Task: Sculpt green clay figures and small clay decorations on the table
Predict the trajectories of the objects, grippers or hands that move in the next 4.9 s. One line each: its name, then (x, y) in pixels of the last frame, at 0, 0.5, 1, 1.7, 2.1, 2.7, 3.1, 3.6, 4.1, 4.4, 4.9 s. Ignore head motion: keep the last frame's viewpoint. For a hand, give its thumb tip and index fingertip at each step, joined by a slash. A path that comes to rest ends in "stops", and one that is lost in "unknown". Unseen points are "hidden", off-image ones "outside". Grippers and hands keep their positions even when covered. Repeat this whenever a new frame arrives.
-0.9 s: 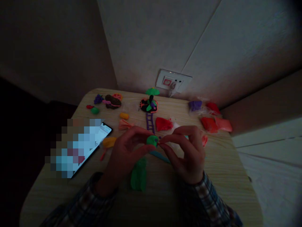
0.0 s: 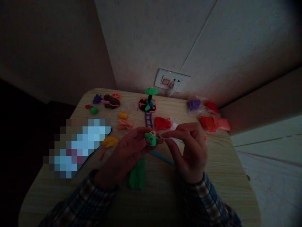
small green clay head figure with face: (151, 139) (152, 140) (151, 138) (150, 140) (153, 142) (151, 147) (147, 142) (144, 136) (149, 139) (154, 142) (157, 144)
left hand: (148, 140)/(151, 132) (151, 141)/(153, 133) (147, 138)/(151, 132) (149, 141)/(149, 133) (154, 144)/(152, 136) (157, 156)/(152, 140) (149, 147)/(148, 135) (144, 138)/(144, 128) (152, 144)/(150, 131) (157, 148)/(154, 135) (156, 151)/(154, 136)
right hand: (167, 138)/(162, 137) (162, 140)/(159, 138) (163, 141)/(159, 140) (177, 132)/(174, 135) (173, 134)/(172, 137) (170, 136)/(170, 141) (162, 134)/(161, 134) (166, 132)/(164, 134) (168, 130)/(165, 131) (161, 141)/(160, 126) (154, 151)/(153, 138)

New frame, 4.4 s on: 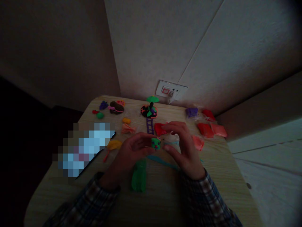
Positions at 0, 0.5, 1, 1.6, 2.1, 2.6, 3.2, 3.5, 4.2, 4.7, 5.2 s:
small green clay head figure with face: (156, 144) (158, 146) (154, 152) (156, 154) (158, 155) (157, 160) (156, 164) (157, 161) (155, 162) (156, 153) (154, 149)
left hand: (158, 150)/(156, 138) (158, 153)/(155, 138) (153, 147)/(156, 139) (155, 154)/(157, 139) (158, 157)/(161, 141) (159, 164)/(163, 143) (154, 165)/(165, 141) (153, 162)/(163, 141) (152, 161)/(161, 142) (154, 149)/(158, 148) (155, 154)/(160, 145)
right hand: (162, 143)/(162, 129) (156, 153)/(155, 140) (153, 157)/(151, 146) (151, 161)/(151, 148) (153, 160)/(154, 150) (151, 166)/(150, 154) (149, 169)/(148, 159) (152, 163)/(150, 156) (151, 163)/(151, 144) (152, 157)/(156, 145) (154, 160)/(154, 144)

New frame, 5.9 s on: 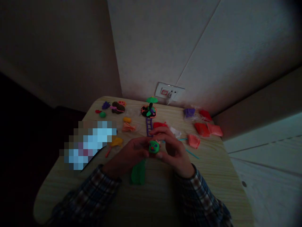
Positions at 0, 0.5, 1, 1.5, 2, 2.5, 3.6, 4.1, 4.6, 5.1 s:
left hand: (155, 154)/(158, 147) (156, 148)/(157, 146) (154, 154)/(156, 153) (155, 154)/(158, 149) (155, 152)/(161, 151) (157, 150)/(160, 145) (153, 146)/(161, 146) (156, 146)/(160, 146) (154, 144)/(162, 150) (150, 140)/(160, 144)
right hand: (154, 154)/(150, 144) (154, 155)/(151, 143) (153, 163)/(147, 147) (150, 158)/(149, 144) (150, 156)/(151, 145) (149, 154)/(151, 143) (150, 149)/(152, 138) (154, 146)/(153, 137) stops

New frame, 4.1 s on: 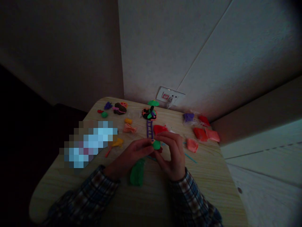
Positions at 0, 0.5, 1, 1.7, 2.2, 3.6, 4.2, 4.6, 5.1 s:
small green clay head figure with face: (156, 146) (155, 146) (155, 146) (155, 151) (154, 153) (155, 154) (155, 150) (156, 150) (174, 147)
left hand: (157, 148)/(160, 149) (154, 146)/(162, 152) (151, 142)/(160, 147) (155, 148)/(161, 149) (152, 150)/(159, 151) (152, 156)/(155, 155) (153, 151)/(157, 144) (154, 152)/(157, 144) (145, 138)/(150, 131)
right hand: (155, 148)/(155, 139) (154, 149)/(155, 141) (154, 148)/(154, 140) (152, 152)/(152, 144) (150, 156)/(151, 146) (153, 164)/(148, 149) (150, 157)/(150, 146) (150, 161)/(147, 145) (167, 153)/(166, 139)

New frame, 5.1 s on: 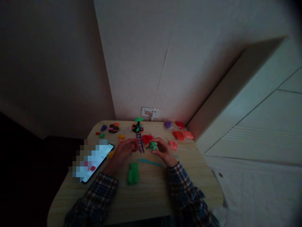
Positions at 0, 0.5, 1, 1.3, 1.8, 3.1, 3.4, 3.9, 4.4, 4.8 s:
small green clay head figure with face: (153, 146) (155, 148) (152, 149) (150, 153) stops
green clay in plastic wrapper: (134, 173) (134, 173) (134, 173) (134, 173) (134, 173) (125, 161) (120, 158) (130, 165) (132, 160) (135, 152)
left hand: (135, 145)/(139, 140) (125, 140)/(126, 137) (123, 144)/(124, 142) (127, 146)/(125, 144) (129, 152)/(129, 151) (128, 163)/(130, 153) (118, 157)/(119, 153) (125, 160)/(124, 161) (127, 157)/(126, 149) (132, 161)/(134, 151)
right hand: (151, 152)/(150, 143) (152, 155)/(151, 144) (150, 151)/(148, 146) (150, 154)/(146, 149) (152, 154)/(148, 146) (154, 150)/(150, 146) (161, 147)/(157, 144) (148, 159)/(143, 158) (137, 166)/(139, 172) (135, 160)/(133, 165)

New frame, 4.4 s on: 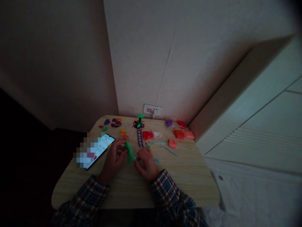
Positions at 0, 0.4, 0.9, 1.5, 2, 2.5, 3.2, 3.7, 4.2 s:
green clay in plastic wrapper: (130, 153) (134, 145) (134, 144) (137, 146) (134, 150) (135, 153) (128, 152) (127, 155) (127, 151)
left hand: (126, 150)/(126, 142) (130, 154)/(133, 145) (128, 153)/(132, 147) (132, 153)/(133, 147) (131, 151)/(134, 149) (136, 158)/(138, 147) (132, 154)/(131, 149) (131, 152)/(129, 152) (126, 155)/(128, 147)
right hand: (135, 159)/(136, 164) (134, 153)/(132, 158) (136, 153)/(132, 155) (138, 150)/(137, 156) (137, 152)/(136, 150) (140, 148)/(139, 149) (150, 156)/(147, 155) (149, 157)/(145, 157) (141, 156)/(139, 150)

